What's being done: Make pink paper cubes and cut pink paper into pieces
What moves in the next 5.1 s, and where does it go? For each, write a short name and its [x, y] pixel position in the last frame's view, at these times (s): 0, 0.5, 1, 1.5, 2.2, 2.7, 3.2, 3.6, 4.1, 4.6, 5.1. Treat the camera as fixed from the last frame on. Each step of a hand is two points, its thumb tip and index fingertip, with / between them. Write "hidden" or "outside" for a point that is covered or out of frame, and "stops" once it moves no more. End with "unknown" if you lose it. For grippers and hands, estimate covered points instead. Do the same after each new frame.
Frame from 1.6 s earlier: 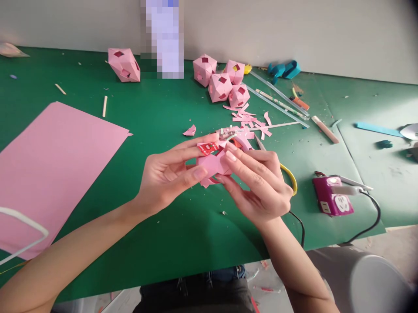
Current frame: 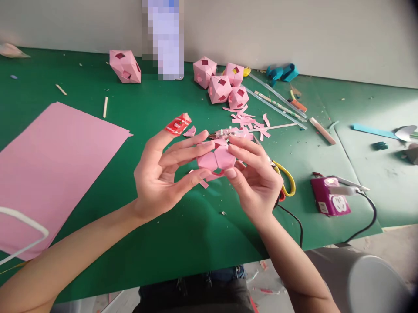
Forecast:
partly assembled pink paper cube: [216, 160] [215, 159] [216, 152] [214, 149] [208, 156] [214, 169] [213, 155] [216, 160] [212, 150] [211, 155] [212, 163]
left hand: [210, 179]/[190, 128] [208, 181]/[194, 133] [207, 161]/[208, 137] [208, 169]/[198, 123] [202, 166]/[209, 130] [207, 180]/[209, 128] [211, 166]/[203, 133] [215, 177]/[210, 142] [213, 181]/[203, 131] [211, 181]/[202, 135] [212, 186]/[220, 145]
right hand: [227, 169]/[227, 148] [227, 169]/[225, 153] [227, 168]/[230, 148] [232, 166]/[248, 130] [215, 187]/[232, 140] [214, 200]/[227, 150] [218, 176]/[225, 147] [219, 176]/[218, 165] [221, 163]/[222, 137] [221, 168]/[220, 133] [224, 162]/[225, 163]

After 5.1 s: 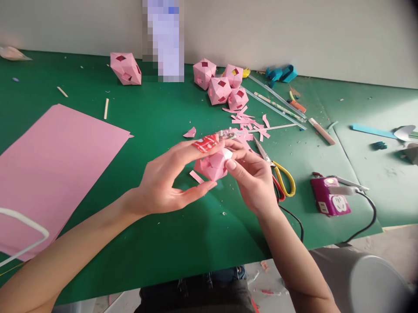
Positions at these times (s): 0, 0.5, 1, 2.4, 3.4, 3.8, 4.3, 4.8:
partly assembled pink paper cube: [213, 163] [217, 150] [215, 150] [214, 157] [214, 158] [218, 156] [217, 156] [216, 161]
left hand: [213, 187]/[221, 146] [212, 172]/[199, 139] [209, 170]/[195, 128] [202, 152]/[203, 122] [212, 158]/[207, 135] [204, 155]/[208, 125] [209, 167]/[214, 130] [210, 179]/[215, 128]
right hand: [225, 163]/[226, 163] [224, 163]/[225, 165] [228, 168]/[244, 149] [219, 180]/[233, 148] [207, 186]/[223, 157] [212, 186]/[231, 152] [214, 181]/[228, 150] [219, 178]/[228, 146]

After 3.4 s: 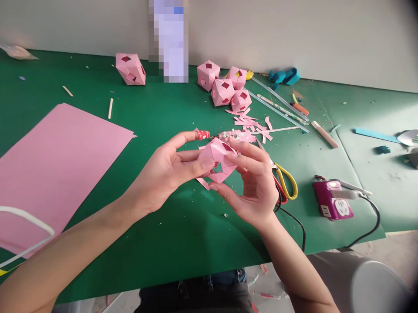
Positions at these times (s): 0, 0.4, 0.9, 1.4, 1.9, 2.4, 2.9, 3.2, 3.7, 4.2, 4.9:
left hand: [216, 160]/[210, 137] [209, 156]/[213, 127] [213, 168]/[219, 132] [214, 181]/[221, 130] [215, 180]/[222, 148] [214, 179]/[216, 137] [210, 180]/[218, 143] [213, 180]/[219, 138] [216, 175]/[216, 146] [214, 178]/[214, 156] [216, 178]/[214, 137]
right hand: [210, 187]/[227, 159] [215, 187]/[235, 154] [218, 182]/[232, 152] [223, 180]/[232, 148] [229, 174]/[230, 151] [227, 180]/[231, 163] [226, 182]/[227, 164] [223, 185]/[228, 154] [222, 180]/[234, 147] [223, 180]/[224, 168] [226, 173]/[226, 159]

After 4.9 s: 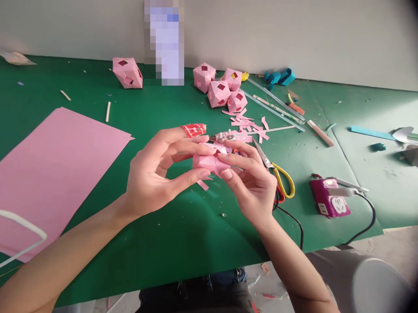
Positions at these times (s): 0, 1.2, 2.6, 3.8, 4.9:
small folded pink paper corner piece: hidden [226, 176] [240, 173] [216, 165] [244, 169]
left hand: [211, 177]/[207, 138] [213, 188]/[208, 136] [209, 180]/[195, 126] [211, 170]/[196, 132] [216, 193]/[204, 141]
right hand: [221, 172]/[220, 159] [215, 187]/[224, 165] [227, 179]/[238, 163] [206, 179]/[213, 155] [262, 156]/[244, 167]

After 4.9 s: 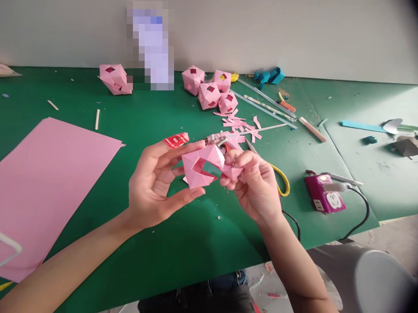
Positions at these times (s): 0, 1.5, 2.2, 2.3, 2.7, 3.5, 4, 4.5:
partly assembled pink paper cube: [201, 165] [204, 166] [200, 169] [200, 169] [201, 170] [200, 169] [199, 169] [192, 158]
small folded pink paper corner piece: [233, 172] [224, 170] [218, 171] [217, 172] [219, 174] [219, 173] [221, 179] [222, 183]
left hand: [206, 197]/[188, 146] [204, 198]/[197, 161] [201, 199]/[189, 151] [200, 198]/[191, 152] [200, 200]/[190, 151] [201, 200]/[191, 148] [200, 198]/[191, 139] [198, 192]/[183, 133]
right hand: [248, 158]/[234, 169] [230, 165]/[224, 158] [215, 183]/[226, 171] [214, 184]/[225, 172] [218, 180]/[219, 170] [216, 186]/[225, 172] [216, 193]/[225, 176] [223, 194]/[227, 174]

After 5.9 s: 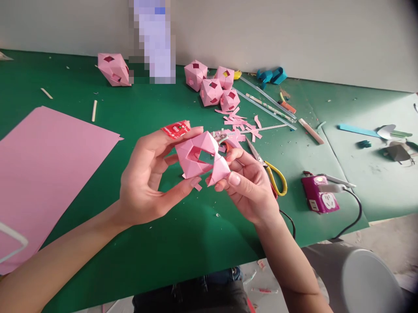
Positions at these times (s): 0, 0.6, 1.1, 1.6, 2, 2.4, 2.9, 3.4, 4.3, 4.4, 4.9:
partly assembled pink paper cube: [195, 155] [195, 154] [194, 155] [194, 156] [195, 155] [198, 160] [201, 164] stops
small folded pink paper corner piece: [219, 170] [226, 164] [235, 162] [229, 166] [221, 173] [218, 173] [219, 172] [226, 172] [219, 170] [219, 170] [220, 175]
left hand: [201, 186]/[190, 134] [203, 188]/[188, 136] [201, 188]/[190, 133] [201, 186]/[196, 135] [202, 186]/[196, 137] [204, 189]/[203, 144] [206, 192]/[205, 148] [204, 198]/[202, 152] [207, 194]/[211, 169] [207, 194]/[210, 165] [207, 194]/[214, 169]
right hand: [225, 177]/[227, 164] [231, 173]/[228, 146] [237, 174]/[239, 142] [236, 168]/[234, 153] [231, 174]/[226, 156] [226, 179]/[225, 159] [224, 179]/[231, 169] [232, 172]/[235, 165] [220, 178]/[229, 166] [219, 179]/[229, 166] [223, 180]/[228, 163]

